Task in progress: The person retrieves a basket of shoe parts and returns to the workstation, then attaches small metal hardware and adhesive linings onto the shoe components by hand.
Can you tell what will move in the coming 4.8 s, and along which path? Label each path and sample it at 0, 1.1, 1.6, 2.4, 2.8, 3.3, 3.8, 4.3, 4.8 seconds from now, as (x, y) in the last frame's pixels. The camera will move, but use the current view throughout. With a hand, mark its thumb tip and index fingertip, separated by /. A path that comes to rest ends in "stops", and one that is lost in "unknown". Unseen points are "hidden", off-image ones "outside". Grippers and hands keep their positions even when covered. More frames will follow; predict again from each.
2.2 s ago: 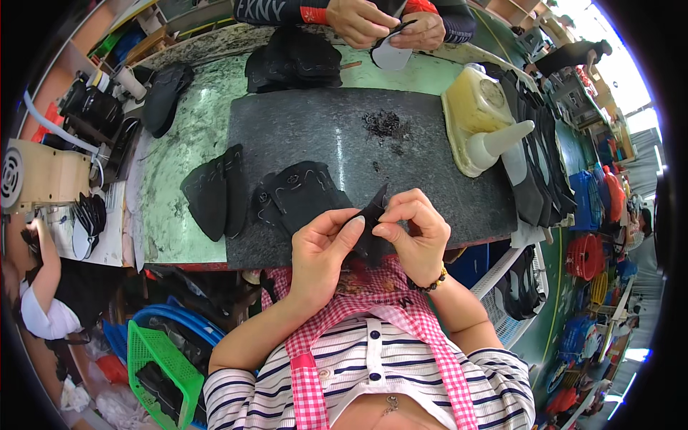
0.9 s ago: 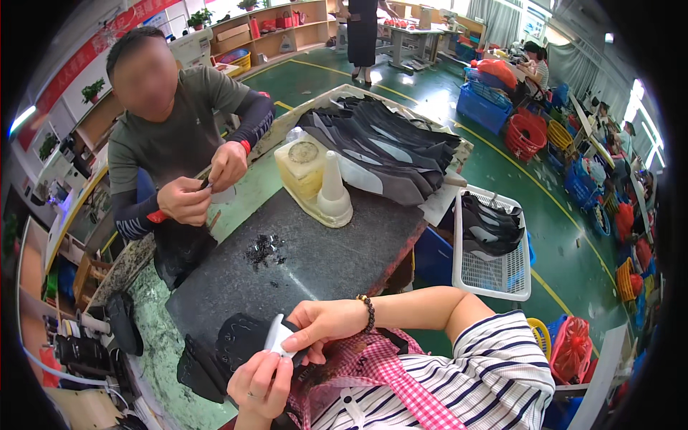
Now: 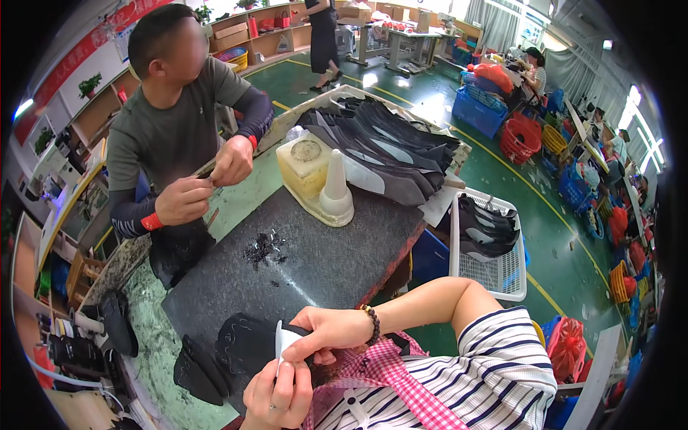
black shoe tongue piece with white lining: (290, 344) (250, 348) stops
left hand: (294, 366)/(301, 366) (249, 345)/(242, 340) (293, 352)/(284, 349) (291, 358)/(300, 351) (251, 361)/(247, 356) (188, 370)/(172, 371) (177, 377)/(166, 380) (165, 381)/(159, 374) (168, 366)/(149, 366)
right hand: (289, 358)/(297, 361) (277, 282)/(280, 274) (290, 340)/(288, 345) (307, 358)/(303, 357) (285, 360)/(278, 359) (290, 337)/(280, 334) (295, 340)/(286, 336) (298, 330)/(292, 324) (308, 321)/(303, 314)

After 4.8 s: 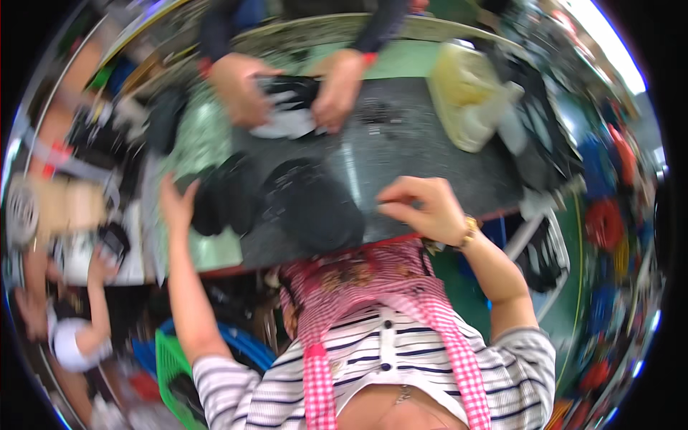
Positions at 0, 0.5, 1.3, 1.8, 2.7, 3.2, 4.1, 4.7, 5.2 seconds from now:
black shoe tongue piece with white lining: (206, 201) (212, 198) (200, 188) (379, 146) (469, 180) (463, 191) (488, 248) (495, 246) (452, 259)
empty white plastic basket: hidden hidden hidden hidden (527, 377) (527, 377) (445, 370) (461, 377) (605, 291)
left hand: (195, 181)/(175, 174) (211, 172)/(191, 167) (174, 176)/(167, 158) (374, 160)/(366, 142) (411, 192)/(408, 156) (402, 189)/(400, 155) (464, 214)/(468, 202) (468, 217)/(471, 201) (422, 244)/(432, 228)
right hand: (386, 208)/(384, 199) (392, 209)/(390, 199) (356, 205)/(354, 191) (380, 168)/(385, 146) (420, 193)/(435, 185) (419, 195)/(461, 162) (427, 388)/(418, 380) (481, 346)/(479, 339) (560, 339)/(560, 327)

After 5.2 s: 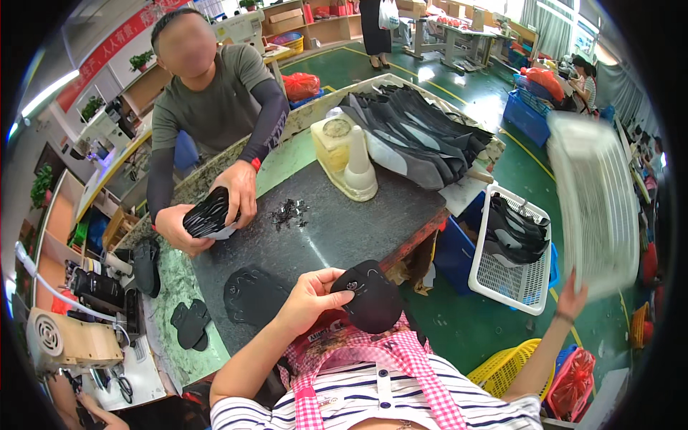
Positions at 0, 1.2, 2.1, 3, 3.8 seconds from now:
black shoe tongue piece with white lining: (368, 297) (306, 288) (303, 258) (296, 267) (317, 299)
empty white plastic basket: (592, 204) (342, 82) stops
left hand: (350, 296)/(356, 278) (291, 284)/(292, 268) (299, 270)/(294, 258) (296, 277)/(287, 263) (299, 304)/(295, 286)
right hand: (580, 280)/(574, 270) (353, 173)/(354, 160) (303, 270)/(302, 261) (300, 270)/(304, 264) (414, 69)/(418, 84)

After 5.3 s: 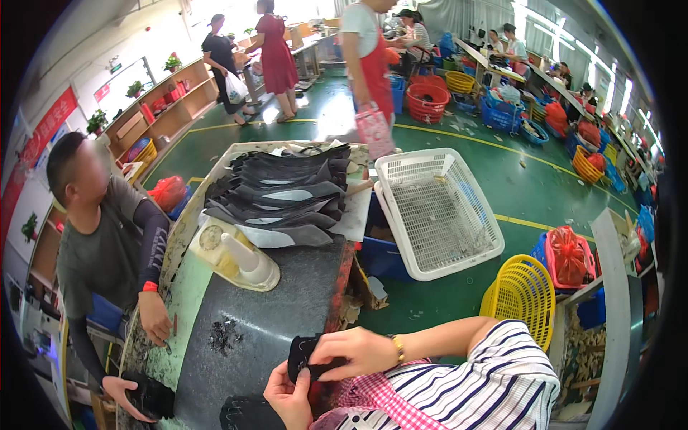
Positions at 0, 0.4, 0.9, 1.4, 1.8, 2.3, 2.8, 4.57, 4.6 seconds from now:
black shoe tongue piece with white lining: (306, 357) (286, 358) (278, 351) (283, 356) (292, 365) (295, 363) (275, 389) stops
left hand: (306, 371)/(295, 362) (287, 379)/(276, 369) (271, 377)/(270, 366) (278, 375)/(276, 363) (286, 376)/(282, 366) (295, 384)/(285, 374) (275, 395)/(262, 390) (318, 396)/(311, 395) (318, 397)/(311, 396)
right hand: (329, 373)/(319, 359) (288, 381)/(285, 371) (285, 374)/(281, 366) (294, 373)/(285, 365) (299, 374)/(291, 362) (295, 374)/(282, 359) (280, 392)/(268, 378) (300, 373)/(293, 378) (301, 374)/(294, 379)

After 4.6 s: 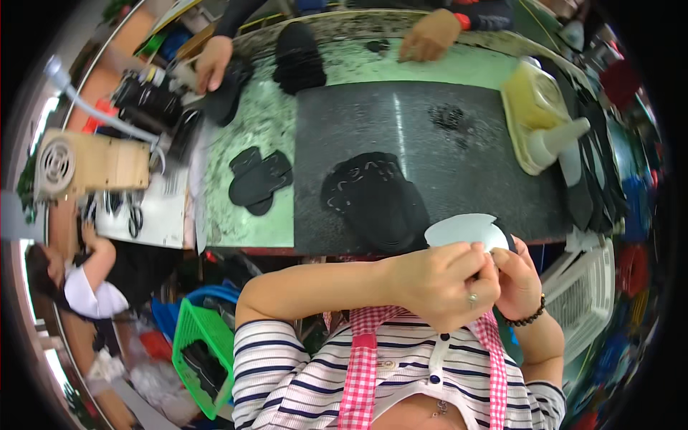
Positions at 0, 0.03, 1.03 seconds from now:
black shoe tongue piece with white lining: (468, 234) (464, 233) (387, 196)
left hand: (480, 283)/(479, 274) (479, 283)/(479, 274) (367, 175)/(364, 166)
right hand: (495, 250)/(480, 239) (494, 250)/(478, 240) (442, 134)/(451, 133)

